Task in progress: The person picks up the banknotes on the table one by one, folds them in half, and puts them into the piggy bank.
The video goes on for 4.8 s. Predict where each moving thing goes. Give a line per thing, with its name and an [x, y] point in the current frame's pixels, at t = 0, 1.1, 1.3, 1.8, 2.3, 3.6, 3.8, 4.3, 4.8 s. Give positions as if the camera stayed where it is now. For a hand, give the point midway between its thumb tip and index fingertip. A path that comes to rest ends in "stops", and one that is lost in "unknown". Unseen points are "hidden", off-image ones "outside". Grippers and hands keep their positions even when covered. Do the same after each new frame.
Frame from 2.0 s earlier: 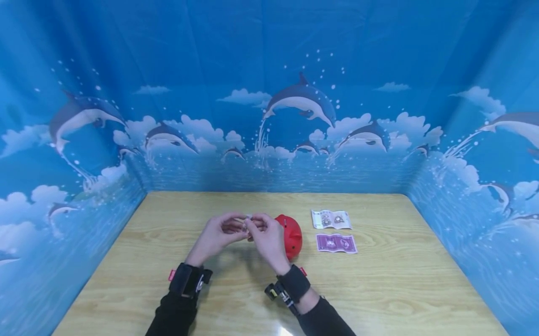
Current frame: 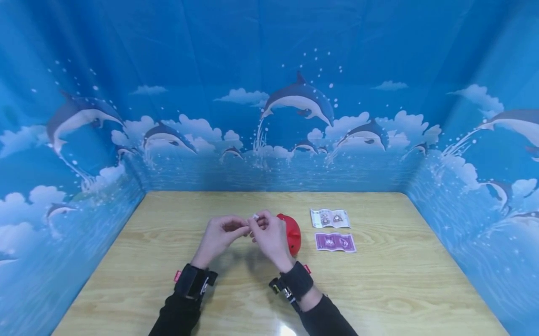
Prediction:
small folded pale banknote: [254, 218] [264, 208] [269, 208] [274, 206] [283, 207] [284, 212] stops
left hand: [248, 228] [262, 218] [266, 217] [273, 215] [279, 219] [289, 227] stops
right hand: [248, 220] [259, 210] [262, 209] [269, 207] [279, 208] [280, 215] [280, 217] stops

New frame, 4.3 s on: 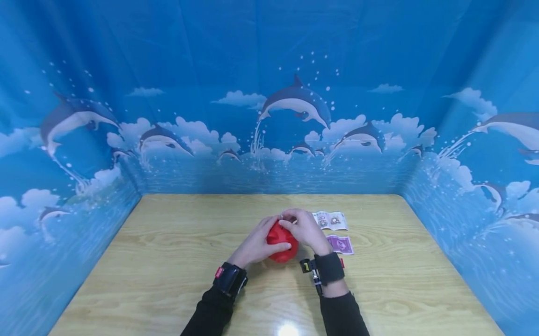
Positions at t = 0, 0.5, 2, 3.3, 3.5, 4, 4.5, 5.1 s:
right hand: [278, 221] [278, 222] [277, 218] [280, 222] [280, 224] [282, 223] [284, 222] [304, 228]

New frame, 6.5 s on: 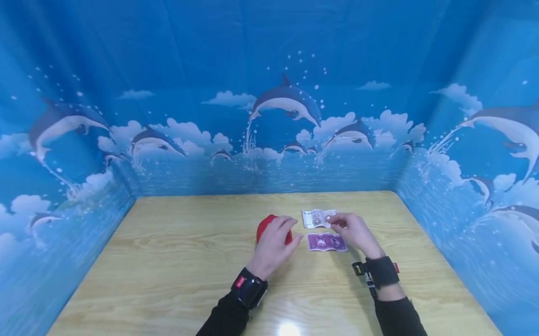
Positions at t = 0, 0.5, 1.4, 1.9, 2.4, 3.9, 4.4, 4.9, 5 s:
purple banknote: [327, 242] [327, 242] [318, 242] [320, 246] [318, 240] [312, 227] [307, 226] stops
left hand: [299, 229] [320, 246] [323, 264] [322, 266] [320, 258] [313, 228] [311, 227] stops
right hand: [329, 225] [328, 235] [328, 239] [329, 242] [328, 238] [315, 222] [315, 218] stops

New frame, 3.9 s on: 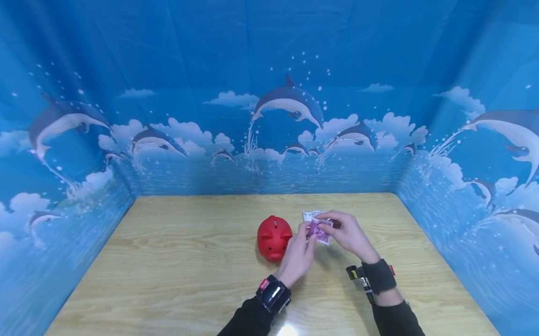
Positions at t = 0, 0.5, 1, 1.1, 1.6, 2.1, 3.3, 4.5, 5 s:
purple banknote: [319, 231] [316, 228] [316, 228] [316, 228] [317, 226] [314, 220] [311, 228] [305, 236] [300, 223]
left hand: [315, 229] [312, 229] [311, 227] [311, 227] [312, 227] [315, 227] [314, 226] [305, 239] [298, 230]
right hand: [316, 224] [317, 220] [317, 218] [317, 218] [315, 218] [312, 219] [312, 219] [307, 227] [299, 219]

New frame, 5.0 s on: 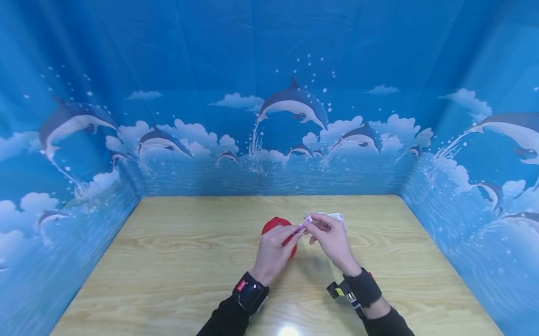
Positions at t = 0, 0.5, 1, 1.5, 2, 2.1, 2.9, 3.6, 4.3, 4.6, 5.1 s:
purple banknote: [304, 224] [297, 217] [286, 210] [285, 211] [283, 213] [282, 214] [281, 218] [280, 220] hidden hidden hidden
left hand: [302, 232] [293, 225] [284, 218] [280, 219] [275, 223] [275, 224] [275, 224] [284, 231] stops
right hand: [303, 220] [293, 218] [281, 212] [279, 215] [279, 216] [278, 217] [277, 220] [276, 222] [277, 219] [276, 221] [276, 224]

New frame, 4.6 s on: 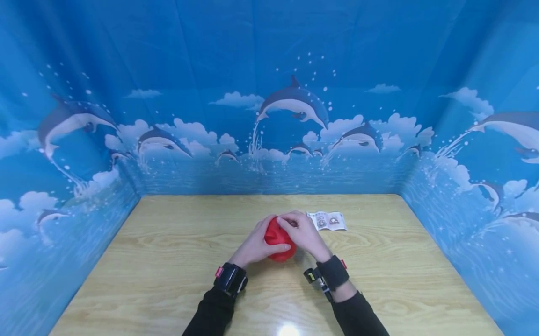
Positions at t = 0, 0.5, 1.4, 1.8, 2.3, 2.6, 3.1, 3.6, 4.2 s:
left hand: [281, 230] [281, 230] [282, 231] [283, 232] [280, 230] [278, 227] [288, 233] [306, 242] [326, 258]
right hand: [276, 220] [276, 223] [278, 225] [278, 226] [286, 219] [295, 216] [313, 223] [318, 229] [320, 235]

